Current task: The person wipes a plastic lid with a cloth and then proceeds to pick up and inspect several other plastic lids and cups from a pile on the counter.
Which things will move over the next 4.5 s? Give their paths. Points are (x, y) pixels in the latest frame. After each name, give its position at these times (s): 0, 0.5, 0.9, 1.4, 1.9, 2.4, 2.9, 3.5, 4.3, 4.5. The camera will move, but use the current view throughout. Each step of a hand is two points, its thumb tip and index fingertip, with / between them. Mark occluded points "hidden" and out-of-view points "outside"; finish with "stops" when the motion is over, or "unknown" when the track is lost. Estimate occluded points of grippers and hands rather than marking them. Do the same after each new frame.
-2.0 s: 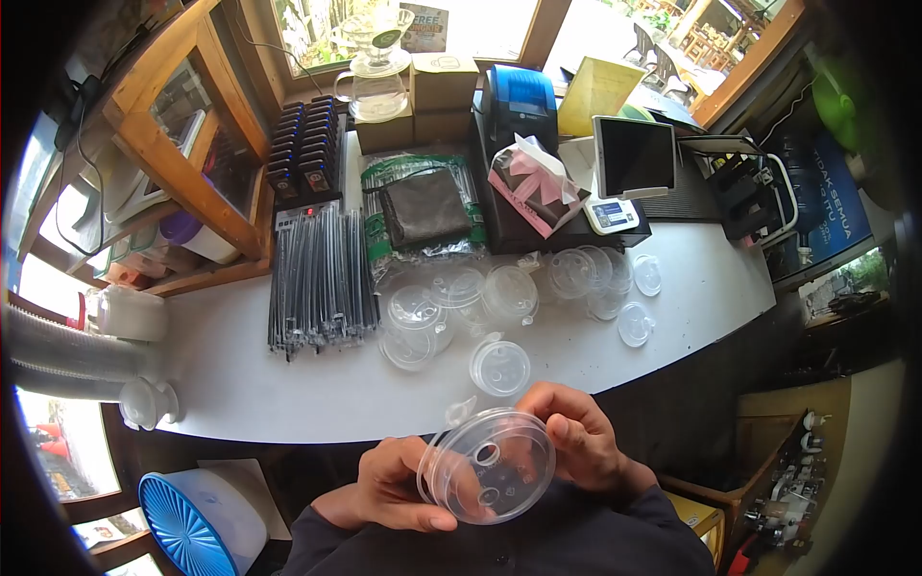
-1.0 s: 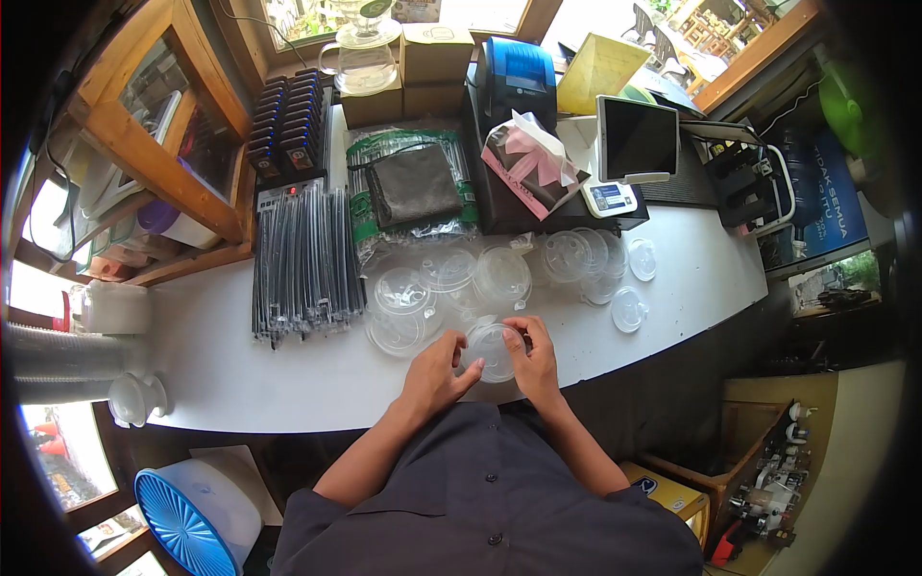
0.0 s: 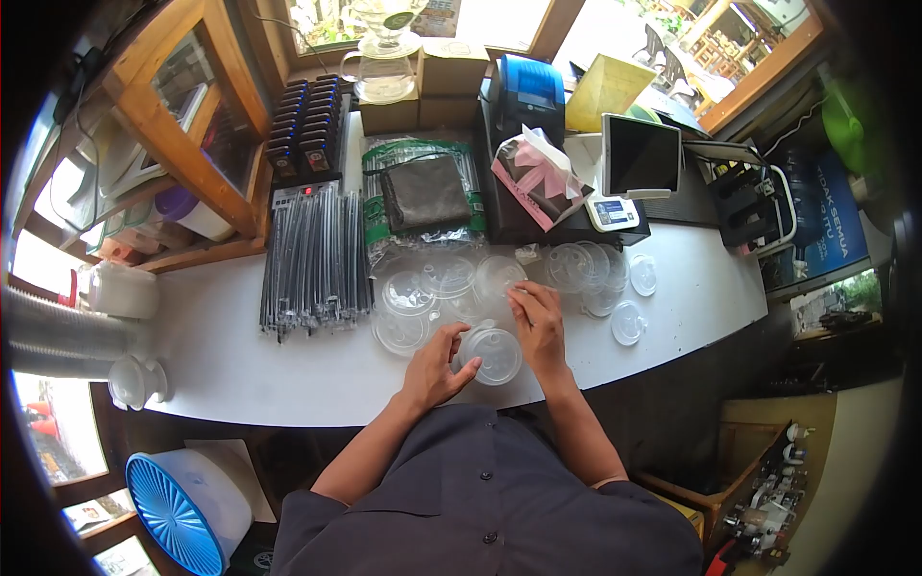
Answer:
clear plastic cup lid: (500, 282) (534, 307) (509, 354) (493, 354) (492, 356) (490, 350) (492, 350) (492, 350) hidden hidden
clear plastic cup lid: (448, 275) (448, 275) (448, 275) (448, 275) (448, 275) (448, 275) (448, 275) (462, 284) (493, 351) (491, 350)
left hand: (479, 362)/(465, 327) (486, 377)/(471, 337) (489, 385)/(489, 344) (485, 356)/(480, 318) (489, 355)/(488, 327) (478, 348)/(488, 322) (464, 348)/(461, 331) (458, 291)/(464, 275) (490, 378)/(494, 326) (482, 391)/(487, 319)
right hand: (510, 305)/(515, 293) (558, 322)/(549, 321) (505, 356)/(522, 332) (505, 340)/(510, 328) (512, 346)/(503, 329) (506, 342)/(498, 324) (538, 321)/(529, 306) (544, 318)/(535, 312) (522, 349)/(517, 330) (519, 349)/(518, 333)

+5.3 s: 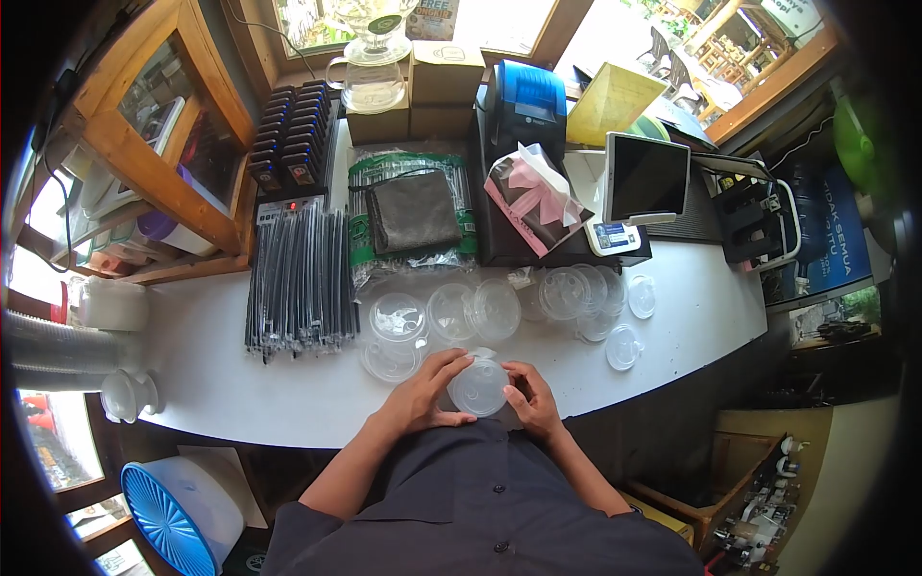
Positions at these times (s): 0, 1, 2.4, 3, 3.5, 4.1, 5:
clear plastic cup lid: (454, 310) hidden (495, 388) (500, 377) (504, 373) stops
clear plastic cup lid: (390, 356) (390, 356) (390, 356) (390, 356) (390, 356) (390, 356) (365, 372)
left hand: (472, 425)/(472, 359) (505, 328)/(502, 282) (473, 401)/(455, 378) (478, 390)/(456, 367) (480, 385)/(457, 361) (434, 399)/(429, 401) (397, 401)/(345, 356)
right hand: (506, 390)/(504, 369) (533, 364)/(523, 357) (519, 400)/(515, 374) (520, 380)/(511, 356) (523, 378)/(516, 353) (535, 351)/(527, 341) (552, 341)/(543, 340)

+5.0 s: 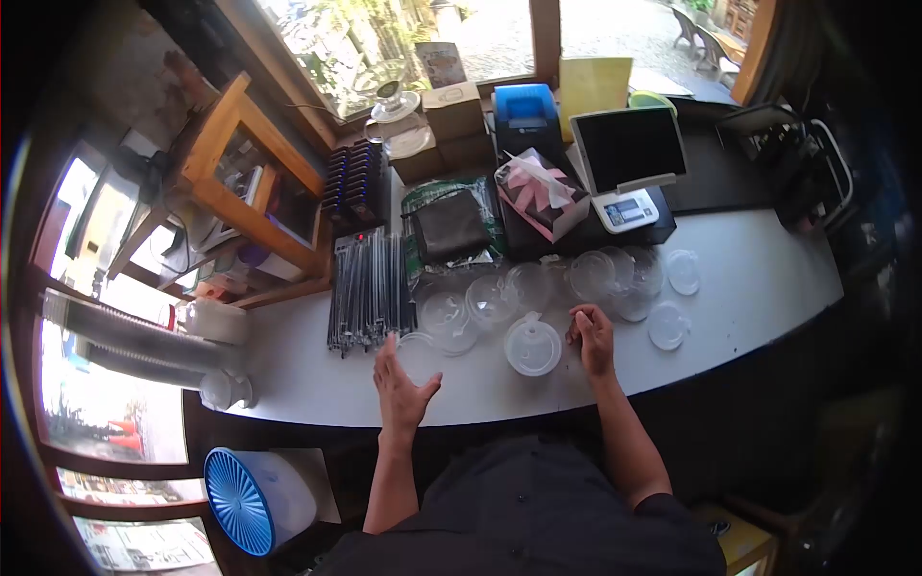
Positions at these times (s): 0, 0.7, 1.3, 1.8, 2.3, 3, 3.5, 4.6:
clear plastic cup lid: (416, 356) (536, 348) (542, 354) (544, 354) hidden hidden hidden hidden
clear plastic cup lid: (444, 312) (444, 312) (444, 312) (444, 312) (568, 356) (564, 307) (555, 348) (552, 346)
left hand: (440, 378)/(394, 337) (534, 383)/(535, 317) (545, 374)/(518, 323) (459, 319)/(436, 306) (559, 395)/(563, 369) (531, 340)/(513, 292) (527, 347)/(512, 321) (532, 341)/(524, 325)
right hand: (577, 318)/(570, 319) (562, 349)/(560, 329) (570, 345)/(565, 330) (576, 335)/(566, 330) (597, 333)/(571, 337) (594, 321)/(582, 328) (562, 381)/(555, 387) (570, 341)/(582, 362)

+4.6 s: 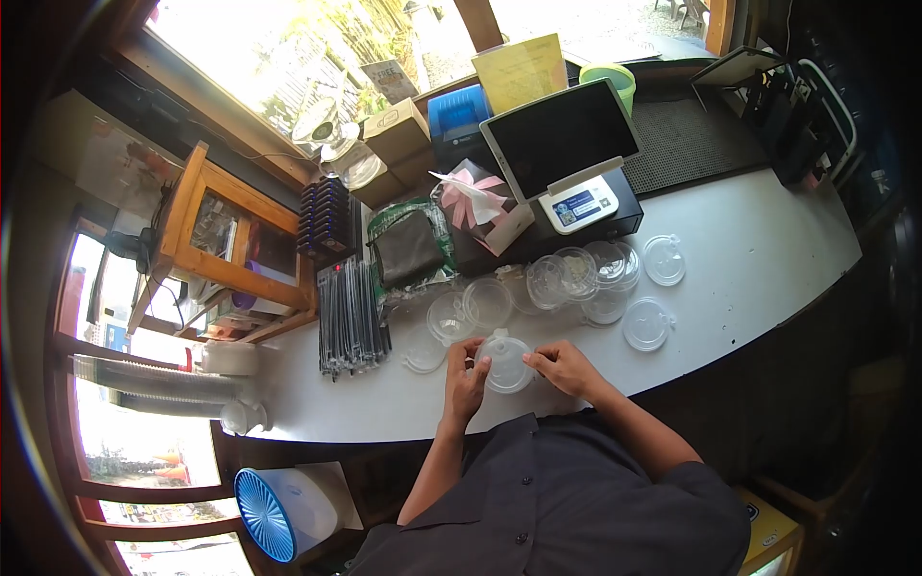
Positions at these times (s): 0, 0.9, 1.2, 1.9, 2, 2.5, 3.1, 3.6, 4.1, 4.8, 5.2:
clear plastic cup lid: (422, 351) (398, 355) (496, 361) (497, 356) (499, 354) (505, 357) (508, 358) (508, 358) hidden hidden hidden
clear plastic cup lid: (452, 317) (452, 317) (452, 317) (452, 317) (452, 317) (452, 317) (458, 306) (484, 336) (506, 355) stops
left hand: (487, 358)/(482, 341) (426, 372)/(376, 340) (493, 423)/(485, 353) (489, 371)/(475, 342) (491, 368)/(478, 339) (482, 352)/(466, 329) (470, 312)/(456, 287) (469, 338)/(454, 293) (492, 350)/(490, 322) (451, 326)/(422, 306) (435, 336)/(418, 317)
right hand: (523, 356)/(542, 376) (552, 325)/(552, 344) (506, 365)/(491, 351) (513, 362)/(519, 337) (513, 359)/(521, 332) (521, 350)/(529, 335) (538, 339)/(541, 333) (536, 342)/(537, 323) (519, 352)/(523, 332) (537, 331)/(535, 335) (536, 332)/(535, 336)

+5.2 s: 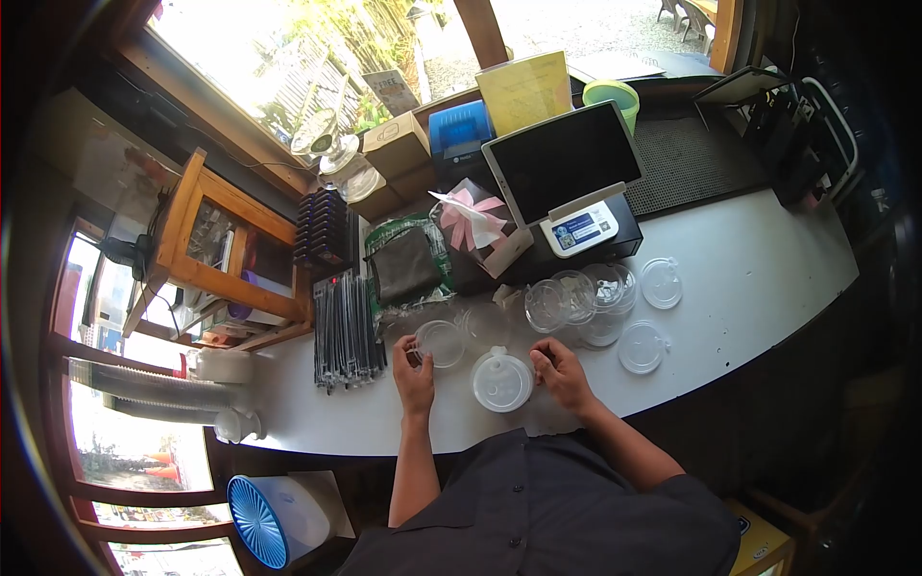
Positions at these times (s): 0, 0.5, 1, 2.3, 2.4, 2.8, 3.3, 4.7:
clear plastic cup lid: (486, 324) (486, 324) (486, 324) (480, 327) (480, 327) (474, 328) (461, 320) (503, 387)
left hand: (431, 354)/(414, 336) (418, 353)/(413, 346) (415, 350)/(411, 344) (485, 354)/(483, 338) (487, 354)/(483, 335) (488, 356)/(480, 340) (473, 348)/(461, 322) (492, 381)/(486, 375)
right hand: (532, 354)/(531, 358) (533, 355)/(532, 358) (535, 356)/(534, 358) (539, 347)/(536, 348) (538, 347)/(535, 349) (537, 347)/(535, 350) (550, 341)/(547, 347) (508, 383)/(514, 363)

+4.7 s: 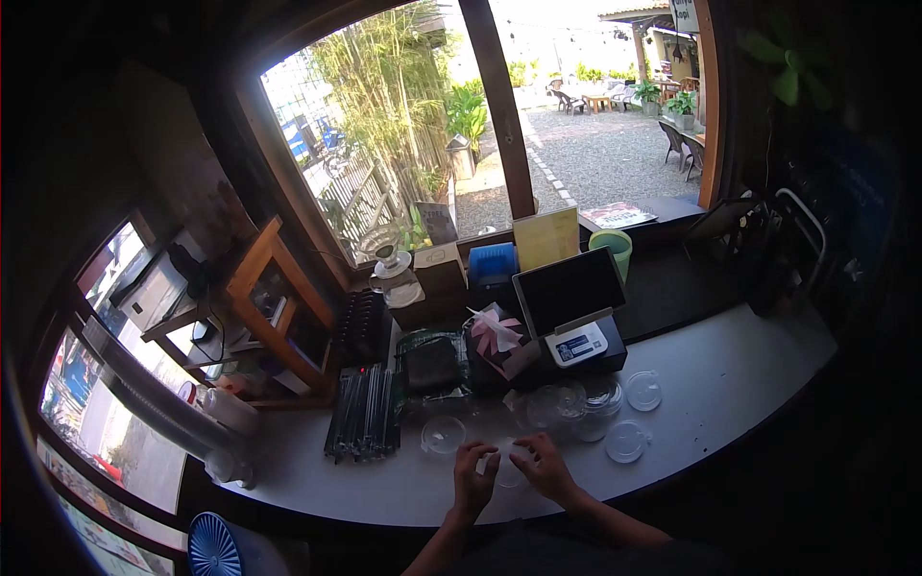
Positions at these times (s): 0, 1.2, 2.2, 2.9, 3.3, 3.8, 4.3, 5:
clear plastic cup lid: (442, 436) (442, 436) (435, 429) (437, 421) (438, 416) (441, 418) (426, 415) (501, 422)
left hand: (498, 456)/(494, 450) (495, 450)/(501, 437) (447, 449)/(447, 443) (451, 443)/(444, 441) (451, 435)/(439, 433) (436, 429)/(433, 427) (440, 422)/(429, 425) (502, 446)/(489, 444)
right hand: (512, 458)/(517, 444) (511, 442)/(508, 428) (541, 429)/(531, 423) (553, 430)/(542, 432) (548, 430)/(537, 433) (545, 431)/(537, 434) (545, 431)/(538, 435) (534, 429)/(526, 413)

